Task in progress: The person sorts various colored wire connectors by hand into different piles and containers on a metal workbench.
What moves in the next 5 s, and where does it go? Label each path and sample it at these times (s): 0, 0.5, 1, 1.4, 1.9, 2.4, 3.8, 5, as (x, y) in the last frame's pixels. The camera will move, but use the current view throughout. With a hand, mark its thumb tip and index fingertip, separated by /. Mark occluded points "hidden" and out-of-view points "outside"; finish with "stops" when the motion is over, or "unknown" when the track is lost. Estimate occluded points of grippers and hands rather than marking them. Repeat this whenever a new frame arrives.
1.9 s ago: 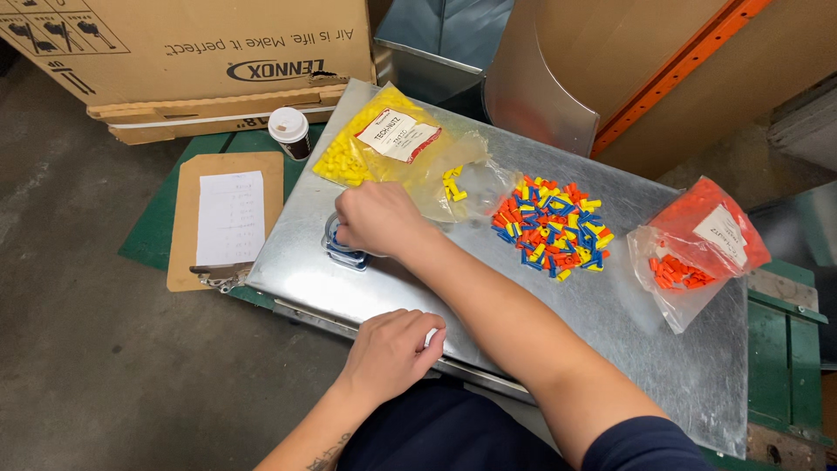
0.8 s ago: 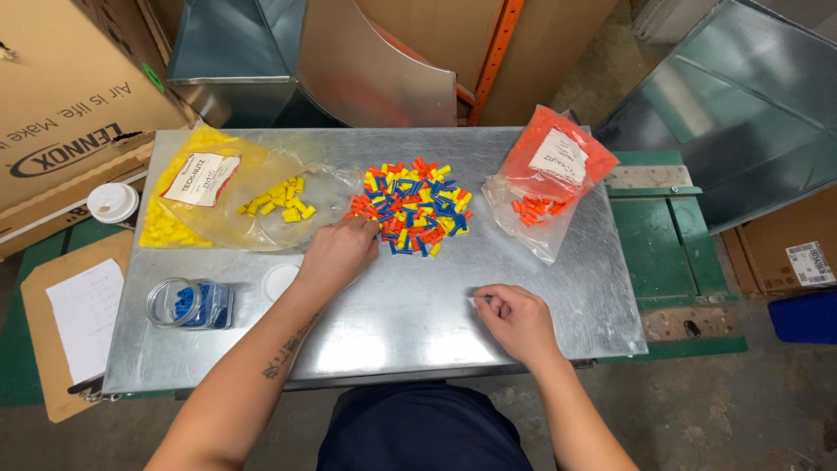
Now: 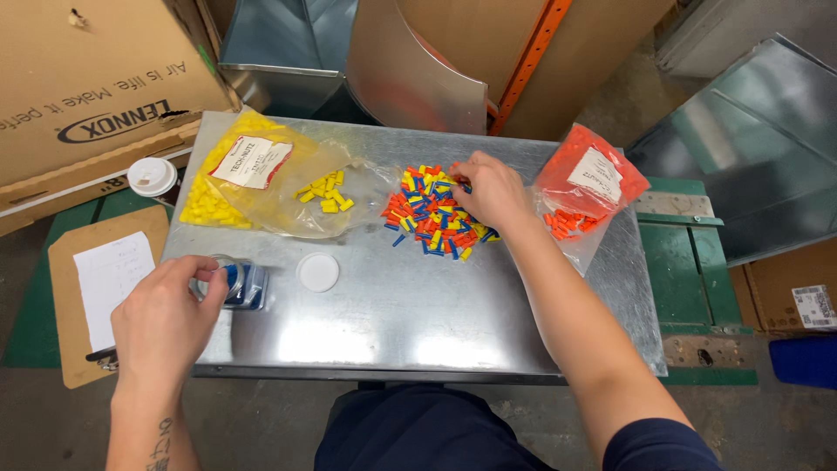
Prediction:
blue wire connector: (460, 182) (444, 180) (216, 269) hidden hidden hidden hidden hidden
blue wire connector: hidden hidden hidden hidden hidden hidden (397, 237) (388, 258)
left hand: (213, 275)/(211, 273) (177, 280)/(174, 283) (143, 294)/(142, 291) (259, 269)/(257, 264) (431, 249)/(436, 232) (424, 239)/(423, 221) (393, 264)/(389, 251) (360, 212)/(358, 202)
right hand: (455, 188)/(454, 175) (438, 187)/(441, 182) (220, 275)/(222, 267) (339, 283)/(337, 272) (479, 279)/(481, 265) (474, 267)/(481, 253) (436, 223)/(433, 213) (449, 257)/(445, 249)

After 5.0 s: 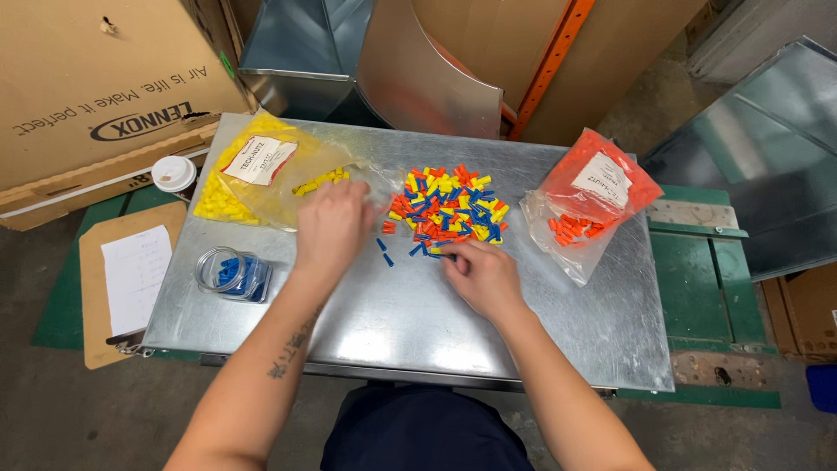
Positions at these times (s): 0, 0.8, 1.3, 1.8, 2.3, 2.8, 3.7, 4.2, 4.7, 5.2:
blue wire connector: (387, 259) (391, 262) (378, 289) (185, 281) hidden hidden hidden hidden hidden hidden
blue wire connector: (381, 245) (381, 245) (381, 245) (381, 245) (382, 243) (352, 257) (284, 288) (204, 279) hidden hidden
blue wire connector: hidden (402, 252) (402, 252) (405, 252) (407, 252) (404, 261) (249, 247) hidden hidden hidden
left hand: (361, 213)/(360, 203) (384, 262)/(384, 260) (376, 291)/(371, 293) (208, 277)/(202, 278) (364, 250)/(369, 249) (365, 250)/(369, 248) (271, 304)/(262, 303) (201, 284)/(191, 280) (408, 259)/(414, 255) (407, 247)/(410, 250)
right hand: (448, 260)/(443, 252) (405, 229)/(412, 223) (357, 208)/(361, 201) (388, 241)/(384, 233) (420, 258)/(412, 250) (409, 265)/(412, 261) (265, 246)/(263, 237) (266, 265)/(265, 261) (453, 261)/(459, 255) (466, 266)/(472, 262)

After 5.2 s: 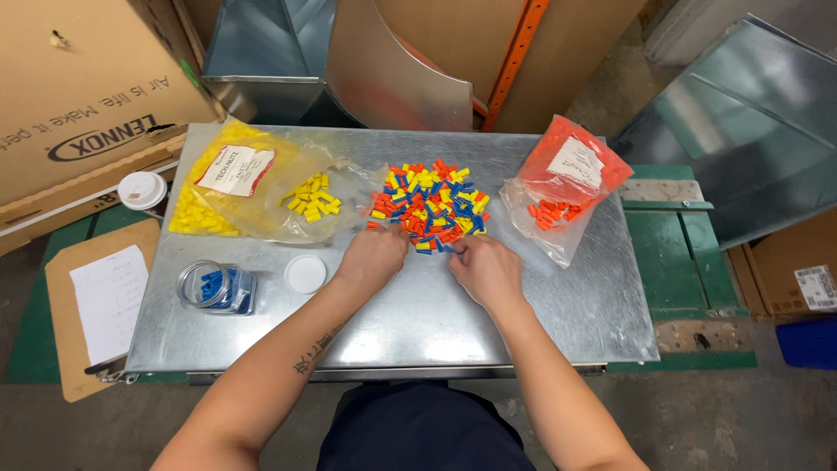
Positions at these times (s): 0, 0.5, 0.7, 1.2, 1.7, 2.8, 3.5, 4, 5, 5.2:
blue wire connector: (451, 250) (369, 245) (268, 269) hidden hidden hidden hidden hidden hidden hidden
blue wire connector: hidden hidden hidden hidden (347, 204) (337, 238) hidden hidden hidden hidden
blue wire connector: hidden hidden hidden hidden hidden (348, 199) (191, 286) hidden hidden hidden
left hand: (394, 247)/(397, 249) (238, 279)/(231, 274) (191, 301)/(186, 302) (248, 335)/(248, 340) (340, 222)/(342, 214) (329, 253)/(317, 251) (149, 277)/(137, 277) (198, 239)/(169, 215) (259, 224)/(249, 207) (356, 254)/(357, 236)
right hand: (454, 260)/(458, 255) (378, 252)/(383, 247) (284, 272)/(283, 264) (215, 274)/(211, 267) (394, 201)/(390, 197) (355, 207)/(364, 205) (199, 288)/(203, 282) (309, 198)/(310, 141) (408, 187)/(403, 162) (470, 250)/(468, 236)

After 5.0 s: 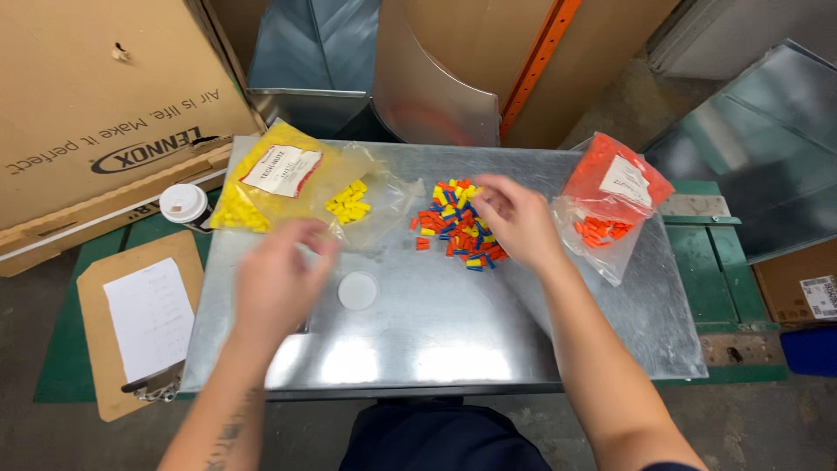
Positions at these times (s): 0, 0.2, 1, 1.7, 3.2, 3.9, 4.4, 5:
orange wire connector: (422, 246) (422, 246) (441, 259) (469, 290) (516, 282) (539, 287) hidden hidden
left hand: (330, 244)/(320, 227) (416, 272)/(415, 253) (440, 270)/(429, 264) (470, 300)/(467, 301) (513, 292)/(520, 296) (502, 291)/(500, 314) (445, 251)/(434, 250) (459, 296)/(450, 296)
right hand: (474, 207)/(469, 182) (528, 268)/(525, 254) (526, 259)/(523, 250) (514, 245)/(519, 243) (589, 240)/(591, 232) (540, 292)/(536, 283) (554, 255)/(550, 244) (561, 236)/(562, 227)

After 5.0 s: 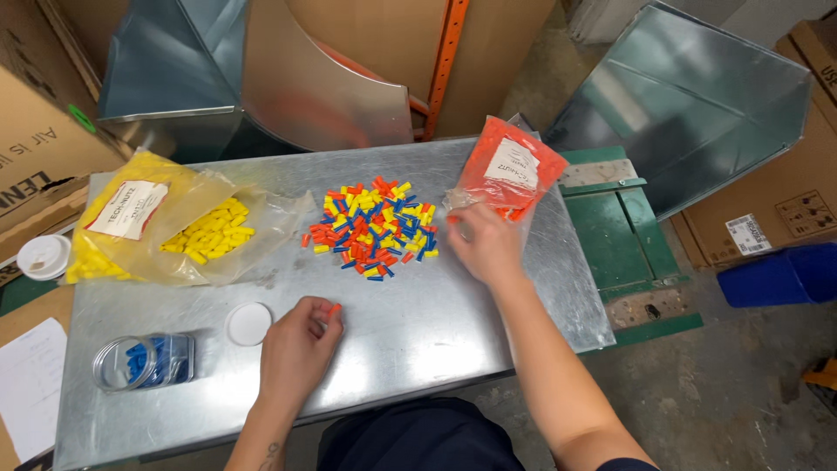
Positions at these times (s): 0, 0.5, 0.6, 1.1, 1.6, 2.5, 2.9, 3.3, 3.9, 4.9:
orange wire connector: (336, 309) (464, 244) (475, 227) hidden hidden hidden hidden hidden hidden hidden
orange wire connector: hidden hidden hidden hidden hidden (379, 272) (478, 224) hidden hidden hidden
left hand: (340, 312)/(334, 313) (461, 254)/(456, 247) (473, 238)/(470, 231) (417, 286)/(414, 275) (348, 282)/(352, 266) (382, 280)/(379, 272) (474, 237)/(474, 227) (435, 313)/(433, 305) (360, 330)/(358, 322) (339, 270)/(329, 274)
right hand: (447, 230)/(447, 221) (496, 261)/(498, 252) (498, 277)/(500, 269) (453, 281)/(449, 271) (416, 268)/(412, 259) (477, 290)/(476, 286) (488, 315)/(485, 312) (469, 307)/(466, 301) (400, 266)/(397, 260) (398, 256)/(394, 250)

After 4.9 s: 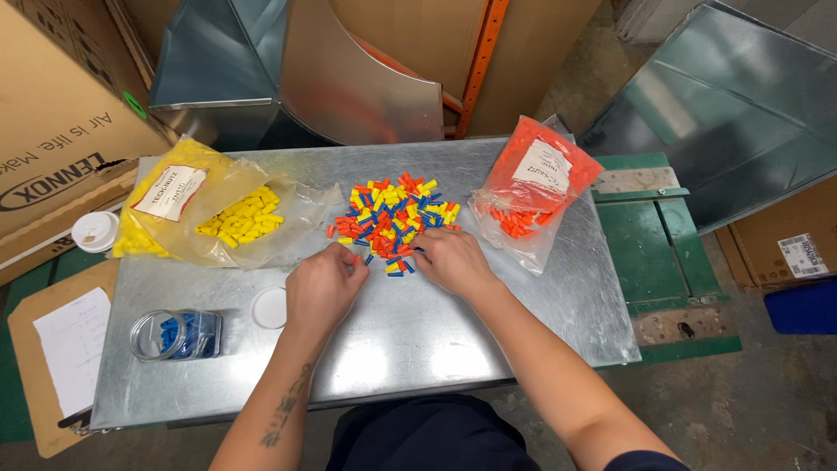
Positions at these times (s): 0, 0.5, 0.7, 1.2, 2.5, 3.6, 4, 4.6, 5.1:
orange wire connector: (356, 260) (453, 242) (490, 235) hidden hidden hidden hidden hidden hidden
orange wire connector: hidden (482, 262) (525, 282) (527, 243) hidden hidden hidden hidden hidden
orange wire connector: hidden hidden hidden hidden hidden hidden hidden (377, 263) (401, 261)
orange wire connector: hidden hidden hidden hidden hidden hidden hidden (403, 268) (506, 235)
left hand: (358, 265)/(348, 268) (447, 254)/(438, 251) (490, 238)/(479, 237) (420, 261)/(418, 251) (373, 323)/(370, 318) (433, 264)/(430, 253) (379, 267)/(386, 258) (372, 272)/(372, 261) (400, 270)/(395, 265)
right hand: (417, 255)/(414, 248) (484, 271)/(485, 264) (525, 291)/(527, 284) (531, 255)/(533, 247) (435, 249)/(436, 241) (506, 294)/(508, 293) (420, 284)/(416, 271) (397, 275)/(398, 266) (504, 249)/(508, 239)

